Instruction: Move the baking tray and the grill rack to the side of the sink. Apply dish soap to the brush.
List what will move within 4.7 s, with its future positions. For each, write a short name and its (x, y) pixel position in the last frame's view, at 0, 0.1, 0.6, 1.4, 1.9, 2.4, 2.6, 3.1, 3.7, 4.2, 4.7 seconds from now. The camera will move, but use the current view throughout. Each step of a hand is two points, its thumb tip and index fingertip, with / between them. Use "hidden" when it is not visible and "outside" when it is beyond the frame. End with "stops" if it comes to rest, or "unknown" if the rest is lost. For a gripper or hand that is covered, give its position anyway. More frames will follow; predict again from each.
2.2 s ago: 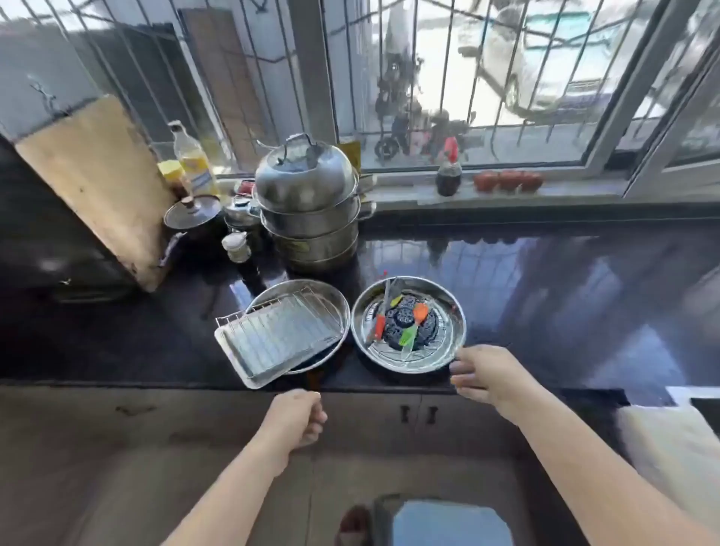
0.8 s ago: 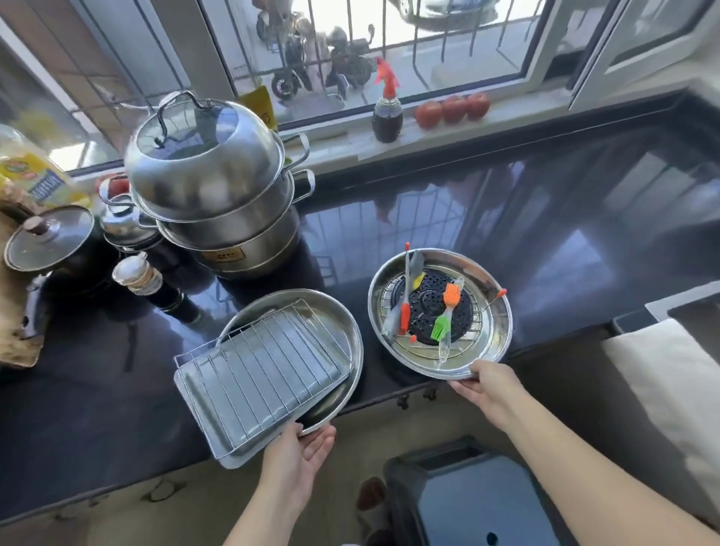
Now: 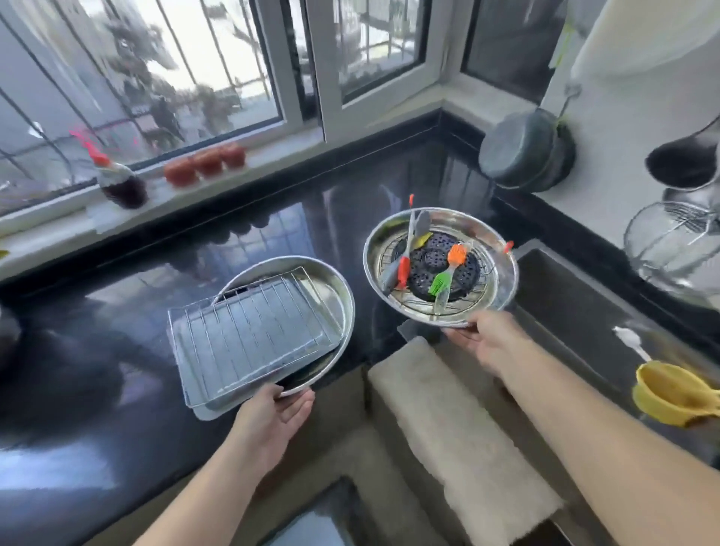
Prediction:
rectangular wire grill rack: (254, 335) (278, 323) (328, 297) (338, 277) (346, 269) stops
round steel pan holding a rectangular baking tray: (272, 331) (296, 319) (343, 294) (353, 275) (355, 269) stops
round steel pan with colorful utensils: (440, 267) (456, 256) (475, 234) (461, 222) stops
small white cleaning brush: (633, 343) (633, 343) (633, 343) (633, 343) (633, 343) (633, 343) (633, 343) (633, 343) (633, 343) (633, 343) (689, 334)
left hand: (282, 391)/(292, 390) (310, 376)/(318, 375) (359, 339)/(369, 338) (375, 311)/(382, 321) (366, 336)/(371, 353) (311, 347)/(313, 350) (357, 358)/(357, 369) (593, 468)/(587, 481) (525, 514)/(541, 461) (640, 356)/(631, 364) (696, 319)/(687, 330)
right hand: (462, 323)/(456, 308) (475, 306)/(471, 291) (492, 276)/(485, 264) (476, 266)/(471, 268) (464, 289)/(457, 292) (470, 385)/(462, 386) (548, 454)/(541, 456) outside outside outside outside

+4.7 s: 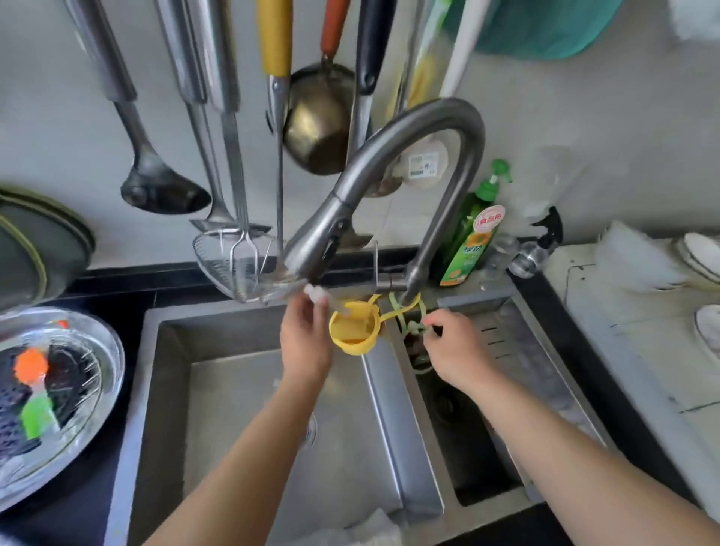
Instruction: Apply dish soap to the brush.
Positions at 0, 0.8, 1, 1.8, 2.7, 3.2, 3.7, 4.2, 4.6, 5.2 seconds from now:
small white cleaning brush: (328, 302) (482, 247) (481, 241) (493, 243) (486, 248) (311, 432) (285, 393) (275, 402) (238, 487) (252, 416)
metal faucet lever: (378, 270) (378, 270) (378, 270) (378, 270) (378, 270) (378, 270) (376, 252) (381, 250) (378, 265) (378, 265)
left hand: (322, 296)/(326, 306) (501, 221)/(507, 218) (499, 214)/(506, 205) (512, 212)/(514, 202) (510, 218)/(511, 211) (327, 388)/(330, 371) (288, 355)/(293, 341) (275, 366)/(284, 349) (215, 410)/(227, 421) (239, 385)/(246, 378)
right hand: (430, 329)/(423, 319) (501, 146)/(489, 145) (482, 161)/(472, 161) (493, 154)/(475, 173) (490, 156)/(472, 174) (456, 249)/(445, 252) (384, 270)/(384, 263) (381, 279)/(382, 278) (373, 315)/(371, 326) (315, 385)/(313, 392)

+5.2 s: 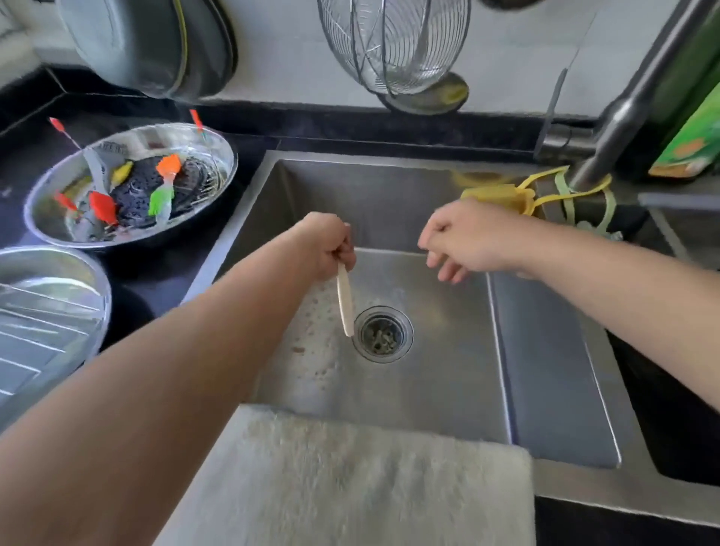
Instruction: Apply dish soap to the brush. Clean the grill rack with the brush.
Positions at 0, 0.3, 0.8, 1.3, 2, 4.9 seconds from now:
small white cleaning brush: (344, 290) (325, 313) (360, 300) (376, 293) (377, 308) (423, 165)
left hand: (338, 245)/(346, 230) (315, 210)/(329, 236) (308, 229)/(324, 243) (354, 235)/(352, 245) (328, 264)/(351, 281) unknown
right hand: (429, 238)/(422, 251) (411, 289)/(402, 302) (387, 279)/(378, 297) (376, 306)/(373, 325) (390, 323)/(383, 334) (454, 229)/(434, 225)

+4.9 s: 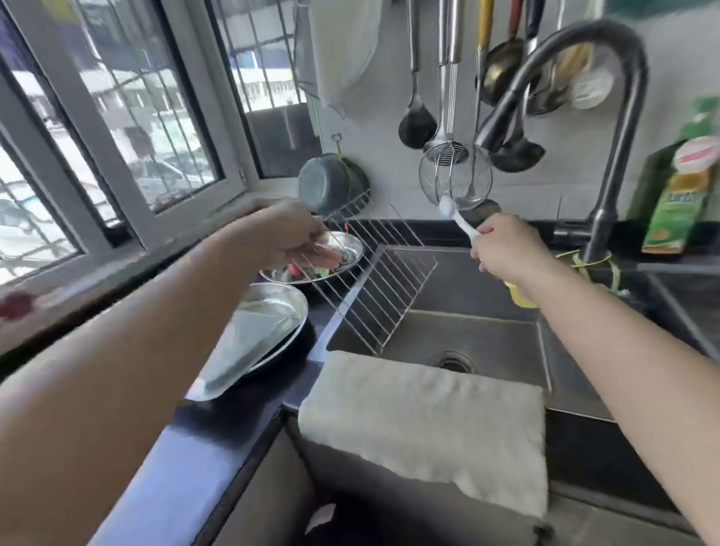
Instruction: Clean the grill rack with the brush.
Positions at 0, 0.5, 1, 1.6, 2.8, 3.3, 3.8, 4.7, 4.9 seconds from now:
rectangular wire grill rack: hidden (440, 318) (422, 321) (436, 315) (439, 342) (442, 338) stops
small white cleaning brush: (465, 225) (514, 257) (511, 257) (543, 241) (432, 276) (444, 270) (456, 284) (443, 274) (454, 284)
right hand: (479, 247)/(471, 248) (528, 271)/(522, 287) (527, 271)/(521, 271) (559, 259)/(552, 264) (451, 280)/(438, 271) (459, 274)/(447, 264) (478, 285)/(465, 285) (463, 277)/(450, 273) (479, 285)/(464, 286)

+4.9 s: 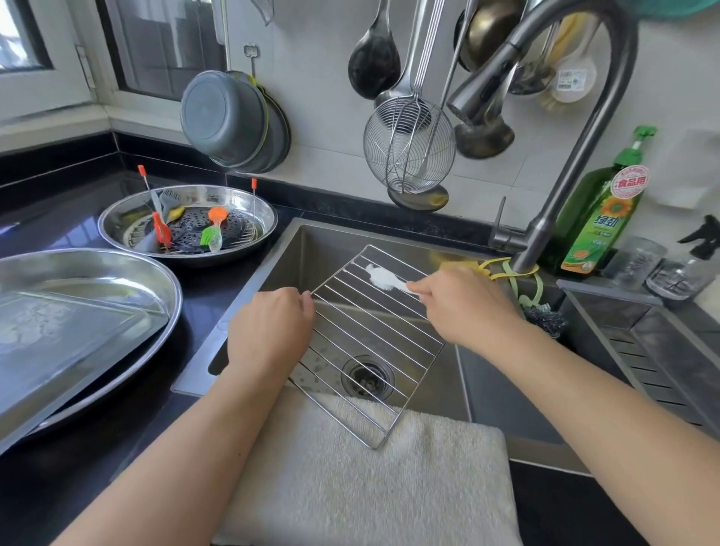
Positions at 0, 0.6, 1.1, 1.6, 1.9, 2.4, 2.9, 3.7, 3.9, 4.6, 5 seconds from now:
rectangular wire grill rack: (366, 343) (373, 346) (365, 341) (369, 345) (367, 339) (370, 341) (374, 345) (340, 258) (344, 249) (350, 249) (337, 252)
small white cleaning brush: (399, 285) (385, 273) (418, 313) (376, 283) (374, 252) (448, 290) (398, 254) (329, 243) (298, 220) (318, 226) (392, 248)
left hand: (301, 289)/(292, 322) (307, 288)/(295, 320) (301, 287)/(290, 317) (308, 287)/(296, 321) (300, 286)/(290, 318) (299, 285)/(289, 319) (305, 286)/(293, 321) (285, 268)/(300, 263) (288, 271)/(304, 266) (287, 265)/(301, 262) (279, 262)/(295, 259)
right hand: (431, 291)/(410, 288) (407, 284)/(392, 273) (451, 322)/(421, 308) (404, 297)/(386, 286) (399, 264)/(382, 250) (481, 305)/(457, 296) (420, 263)/(405, 249) (346, 272)/(327, 226) (313, 259)/(305, 212) (333, 261)/(328, 217) (402, 277)/(398, 241)

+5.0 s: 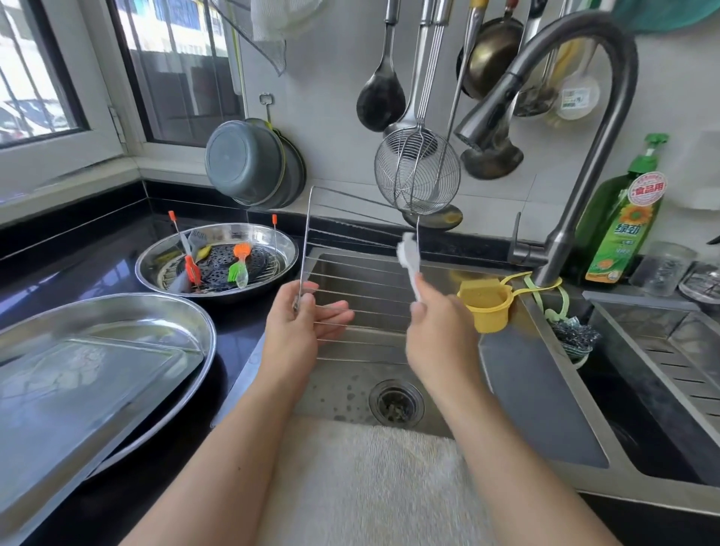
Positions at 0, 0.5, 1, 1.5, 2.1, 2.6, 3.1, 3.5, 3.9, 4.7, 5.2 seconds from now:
rectangular wire grill rack: (360, 281) (368, 283) (369, 284) (376, 282) (375, 281) (361, 271) (365, 269) (369, 267) (367, 264) (359, 262) (358, 259)
small white cleaning brush: (413, 274) (429, 299) (384, 290) (332, 293) (331, 295) (378, 298) (426, 311) (328, 297) (391, 296) (414, 314) (429, 311)
left hand: (305, 295)/(320, 292) (307, 296)/(323, 294) (308, 297)/(322, 293) (316, 299)/(332, 290) (316, 300)/(329, 282) (307, 295)/(314, 273) (309, 297)/(318, 273) (313, 296)/(320, 270) (309, 292)/(319, 272) (305, 290)/(315, 275) (297, 286)/(311, 272)
right hand: (425, 302)/(418, 266) (444, 328)/(432, 295) (404, 321)/(393, 280) (348, 328)/(340, 286) (346, 325)/(340, 286) (391, 328)/(383, 286) (443, 342)/(434, 303) (340, 336)/(329, 288) (403, 333)/(397, 290) (428, 350)/(422, 306) (448, 343)/(440, 305)

